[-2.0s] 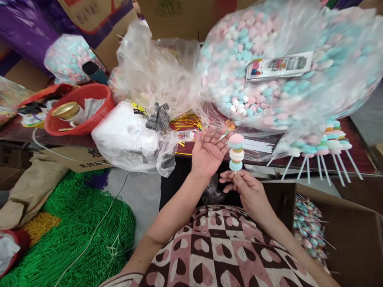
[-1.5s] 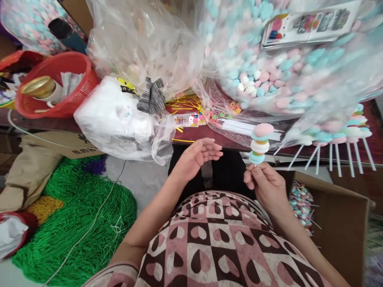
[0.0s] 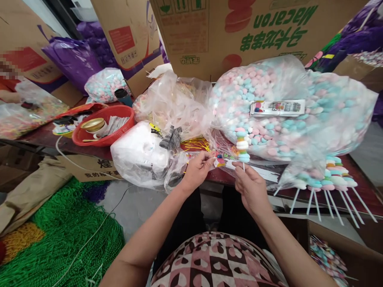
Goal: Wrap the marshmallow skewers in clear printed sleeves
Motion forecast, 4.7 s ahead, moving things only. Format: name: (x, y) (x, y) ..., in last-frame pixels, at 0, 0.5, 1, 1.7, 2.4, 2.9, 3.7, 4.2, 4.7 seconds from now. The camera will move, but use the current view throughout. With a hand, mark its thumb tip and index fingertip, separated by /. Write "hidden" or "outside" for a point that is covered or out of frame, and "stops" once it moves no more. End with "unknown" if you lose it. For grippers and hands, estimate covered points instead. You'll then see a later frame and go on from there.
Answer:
pastel marshmallow skewer: (242, 147) (245, 151) (242, 158) (238, 158) (244, 157) (237, 158) (239, 164) (255, 165) (252, 185)
clear printed sleeve: (219, 162) (227, 170) (228, 178) (226, 183) (228, 182) (226, 181) (224, 179) (216, 171) (215, 171)
left hand: (215, 158)/(213, 161) (221, 178)/(217, 179) (220, 173)/(216, 176) (221, 173)/(219, 180) (221, 174)/(220, 183) (217, 173)/(215, 181) (213, 172)/(211, 182) (204, 163)/(205, 176) (204, 161)/(206, 174)
right hand: (237, 166)/(232, 163) (240, 171)/(240, 175) (236, 178)/(236, 181) (233, 178)/(235, 180) (235, 177)/(239, 185) (234, 177)/(238, 185) (233, 187)/(231, 184) (259, 189)/(251, 187) (274, 207)/(264, 204)

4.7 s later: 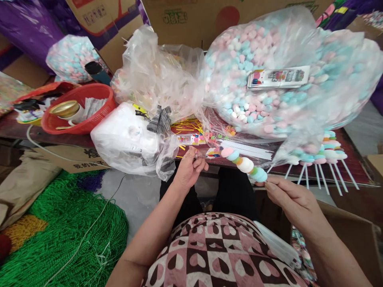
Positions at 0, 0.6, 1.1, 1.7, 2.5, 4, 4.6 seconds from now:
pastel marshmallow skewer: (245, 165) (243, 179) (243, 176) (231, 176) (219, 164) (203, 155) (202, 155)
clear printed sleeve: (207, 153) (212, 164) (217, 167) (211, 165) (207, 150) (199, 148) (199, 149)
left hand: (194, 144)/(197, 157) (199, 149)/(197, 158) (204, 152)/(201, 160) (202, 149)/(205, 147) (213, 147)/(215, 149) (198, 147)/(202, 141) (194, 144)/(205, 140)
right hand: (266, 185)/(256, 182) (272, 192)/(263, 187) (271, 186)/(265, 185) (254, 188)/(251, 190) (235, 179)/(229, 182) (222, 180)/(216, 182) (219, 183)/(215, 189)

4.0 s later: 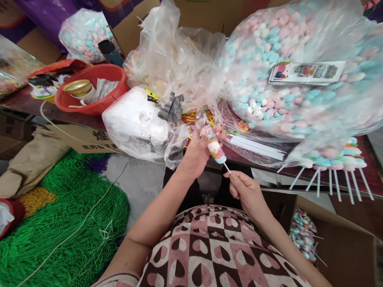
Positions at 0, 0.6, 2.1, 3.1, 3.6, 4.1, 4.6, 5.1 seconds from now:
pastel marshmallow skewer: (214, 147) (214, 146) (228, 140) (232, 145) (225, 145) (226, 147) (232, 147) (223, 136)
clear printed sleeve: (211, 139) (211, 140) (229, 138) (234, 143) (225, 142) (226, 143) (233, 144) (223, 132)
left hand: (214, 136)/(216, 132) (209, 133)/(219, 130) (233, 157)/(231, 155) (231, 156)/(228, 155) (230, 160)/(227, 159) (232, 160)/(230, 158) (229, 158)/(228, 158) (226, 152)/(227, 156)
right hand: (230, 174)/(223, 176) (228, 176)/(222, 181) (236, 157)/(232, 151) (234, 162)/(229, 163) (232, 160)/(229, 155) (235, 159)/(230, 158) (232, 167)/(228, 168) (222, 172)/(219, 171)

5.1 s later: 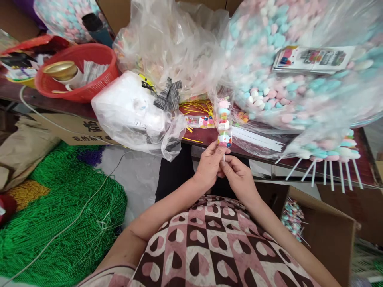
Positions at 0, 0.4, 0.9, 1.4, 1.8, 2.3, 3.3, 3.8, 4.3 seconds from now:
pastel marshmallow skewer: (224, 126) (224, 126) (222, 128) (218, 133) (224, 136) (226, 137) (234, 140) (235, 139) (231, 138)
clear printed sleeve: (224, 122) (223, 122) (221, 123) (217, 130) (223, 132) (226, 133) (235, 138) (235, 137) (230, 135)
left hand: (226, 143)/(226, 147) (226, 144)/(221, 142) (228, 146)/(228, 141) (227, 146)/(225, 146) (232, 150)/(228, 147) (229, 148)/(226, 147) (231, 150)/(228, 151) (227, 149)/(229, 151) (231, 152)/(231, 156)
right hand: (221, 163)/(218, 162) (224, 162)/(218, 161) (225, 162)/(220, 165) (225, 160)/(221, 167) (231, 149)/(227, 147) (231, 152)/(227, 153) (234, 153)/(235, 149) (234, 152)/(234, 147) (240, 152)/(236, 150)

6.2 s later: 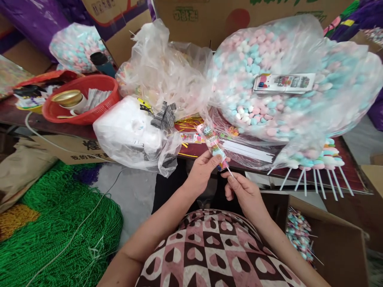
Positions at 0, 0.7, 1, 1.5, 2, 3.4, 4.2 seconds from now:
pastel marshmallow skewer: (214, 145) (214, 150) (210, 151) (212, 148) (234, 170) (177, 150) (172, 148)
clear printed sleeve: (213, 143) (214, 150) (210, 151) (212, 148) (234, 168) (176, 148) (172, 147)
left hand: (223, 155)/(225, 151) (228, 167)/(227, 175) (218, 155)/(223, 150) (228, 161)/(233, 161) (236, 191)/(234, 207) (178, 160)/(185, 170) (174, 159)/(182, 167)
right hand: (228, 175)/(221, 176) (229, 173)/(224, 183) (226, 176)/(221, 186) (220, 176)/(218, 191) (241, 174)/(227, 160) (196, 127)/(195, 126) (200, 125)/(199, 125)

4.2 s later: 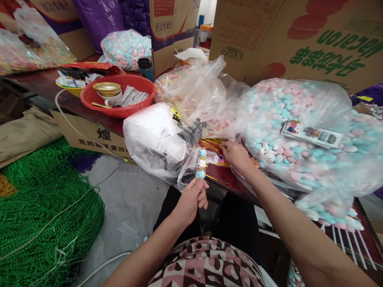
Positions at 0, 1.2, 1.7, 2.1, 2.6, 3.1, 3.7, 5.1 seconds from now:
pastel marshmallow skewer: (202, 165) (217, 156) (220, 160) (221, 161) (240, 170) (241, 171) (237, 166) (237, 187)
clear printed sleeve: (202, 163) (218, 155) (220, 159) (221, 159) (240, 170) (242, 170) (237, 165) (236, 186)
gold twist tie: (222, 145) (214, 169) (215, 174) (218, 177) (227, 189) (231, 189) (231, 183) (256, 197)
left hand: (203, 177)/(206, 186) (219, 170)/(216, 179) unknown
right hand: (224, 147)/(222, 147) (218, 170)/(217, 172) (221, 179)/(216, 176) (223, 179)/(221, 181) (230, 185)/(232, 188) (234, 186)/(233, 189) (236, 185)/(233, 189) (260, 194)/(257, 205)

